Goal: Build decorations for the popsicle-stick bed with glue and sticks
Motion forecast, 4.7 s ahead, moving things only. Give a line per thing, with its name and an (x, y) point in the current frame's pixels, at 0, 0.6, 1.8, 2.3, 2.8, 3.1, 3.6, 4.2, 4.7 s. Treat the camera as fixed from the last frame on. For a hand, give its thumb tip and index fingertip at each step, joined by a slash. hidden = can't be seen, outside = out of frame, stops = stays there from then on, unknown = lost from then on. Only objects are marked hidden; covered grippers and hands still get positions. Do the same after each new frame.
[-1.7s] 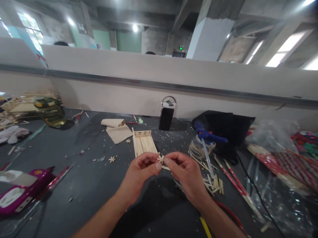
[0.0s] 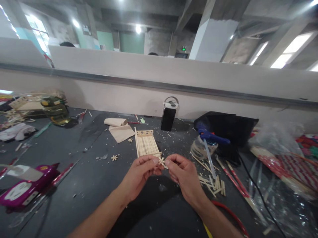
small wooden stick flower: (162, 161) (161, 163) (148, 155) (148, 142) (149, 126) (142, 123) (147, 128) (147, 128) (146, 126)
scissors with red and yellow handles: (214, 209) (214, 209) hidden hidden (194, 162) (164, 149) (166, 149) (166, 148) (166, 147)
left hand: (158, 160)/(161, 163) (159, 159)/(161, 164) (148, 155)/(149, 156) (149, 142)/(149, 142) (151, 127)/(151, 127) (146, 125)/(145, 125) (152, 131)/(149, 130) (152, 130)/(149, 131) (149, 127)/(147, 130)

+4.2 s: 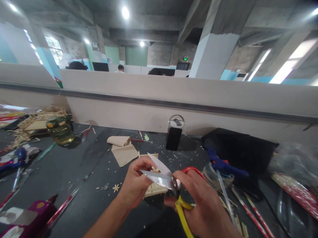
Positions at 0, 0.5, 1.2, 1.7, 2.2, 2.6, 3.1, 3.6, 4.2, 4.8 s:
small wooden stick flower: (155, 169) (153, 168) (156, 173) (156, 173) (159, 173) (157, 161) (156, 162) (157, 162) (159, 163) (165, 166)
scissors with red and yellow handles: (175, 187) (175, 186) (174, 188) (174, 188) (179, 188) (189, 182) (184, 180) (180, 180) (173, 181) (186, 176)
left hand: (161, 175)/(156, 172) (157, 173)/(154, 171) (164, 182)/(157, 175) (163, 184)/(157, 174) (162, 174)/(160, 173) (159, 163)/(158, 161) (158, 162)/(157, 161) (158, 165)/(157, 161) (161, 167)/(159, 161) (166, 169)/(162, 165)
right hand: (169, 195)/(172, 177) (168, 193)/(171, 176) (170, 196)/(170, 179) (168, 196)/(169, 176) (170, 194)/(175, 174) (177, 185)/(177, 169) (173, 182)/(171, 169) (169, 183)/(169, 168) (166, 188)/(165, 170) (174, 176)/(175, 162)

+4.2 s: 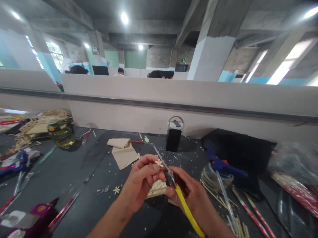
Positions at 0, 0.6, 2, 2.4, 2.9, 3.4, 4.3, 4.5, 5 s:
small wooden stick flower: (159, 164) (164, 167) (155, 162) (156, 163) (154, 164) (154, 166) (154, 169) (154, 168) (153, 162)
scissors with red and yellow handles: (173, 182) (186, 176) (173, 183) (173, 181) (172, 180) (171, 182) (172, 185) (172, 184) (181, 182)
left hand: (160, 168)/(158, 162) (166, 170)/(162, 166) (157, 165)/(156, 163) (159, 171)/(157, 164) (156, 172)/(154, 165) (158, 176)/(155, 167) (160, 177)/(156, 168) (160, 176)/(156, 168) (154, 163)/(153, 159)
right hand: (166, 188)/(165, 171) (174, 176)/(175, 163) (168, 187)/(166, 169) (168, 186)/(167, 169) (166, 185)/(167, 168) (166, 188)/(166, 170) (169, 187)/(166, 171) (173, 186)/(166, 170) (173, 181)/(173, 166)

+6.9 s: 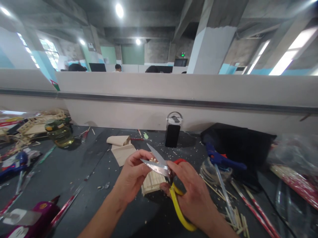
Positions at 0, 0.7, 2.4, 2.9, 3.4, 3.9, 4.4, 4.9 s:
small wooden stick flower: (154, 161) (153, 162) (152, 159) (134, 153) (150, 180) (161, 188) stops
scissors with red and yellow handles: (170, 177) (170, 178) (180, 178) (178, 214) outside outside stops
left hand: (156, 166)/(152, 161) (156, 170)/(152, 162) (153, 161)/(153, 156) (135, 155)/(135, 148) (154, 186)/(152, 179) (161, 193)/(159, 188) (162, 192)/(160, 188) (162, 193)/(159, 191)

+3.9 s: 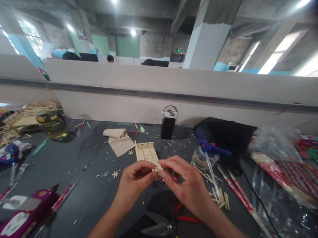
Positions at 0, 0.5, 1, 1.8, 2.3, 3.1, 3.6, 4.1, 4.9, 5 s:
small wooden stick flower: (158, 170) (156, 171) (156, 171) (157, 174) (158, 170) (148, 142) (144, 137) (146, 138) (152, 143) (152, 143)
blue hot glue gun: (213, 148) (213, 148) (213, 148) (213, 148) (213, 148) (213, 148) (210, 149) (216, 145) (190, 153) (190, 153)
left hand: (159, 174)/(156, 170) (159, 173)/(158, 171) (160, 174)/(157, 173) (160, 177)/(158, 176) (160, 173)/(159, 171) (149, 144)/(149, 138) (143, 138)/(145, 134) (147, 139)/(147, 136) (152, 144)/(150, 142) (153, 144)/(150, 142)
right hand: (163, 172)/(156, 166) (161, 170)/(157, 174) (161, 173)/(159, 179) (163, 174)/(162, 180) (166, 197)/(164, 201) (219, 149)/(212, 135) (215, 153)/(211, 145) (203, 148)/(196, 140) (183, 156)/(179, 144) (182, 156)/(179, 144)

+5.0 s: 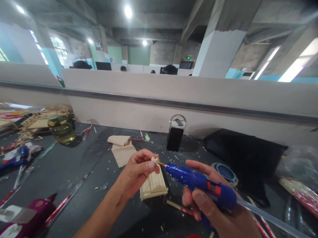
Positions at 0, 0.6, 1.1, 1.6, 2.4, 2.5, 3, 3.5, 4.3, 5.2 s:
small wooden stick flower: (156, 161) (155, 161) (155, 163) (154, 163) (155, 163) (155, 163) (154, 163) (154, 163) (151, 159) (149, 156)
blue hot glue gun: (204, 186) (203, 187) (202, 186) (202, 186) (203, 185) (203, 186) (203, 189) (219, 183) (244, 175) (229, 170)
left hand: (156, 164)/(154, 160) (156, 165)/(153, 162) (156, 166)/(153, 163) (155, 167)/(153, 164) (155, 167)/(153, 163) (156, 167)/(153, 163) (155, 166)/(153, 162) (155, 166)/(153, 163) (152, 162)/(150, 158) (148, 160)/(147, 155)

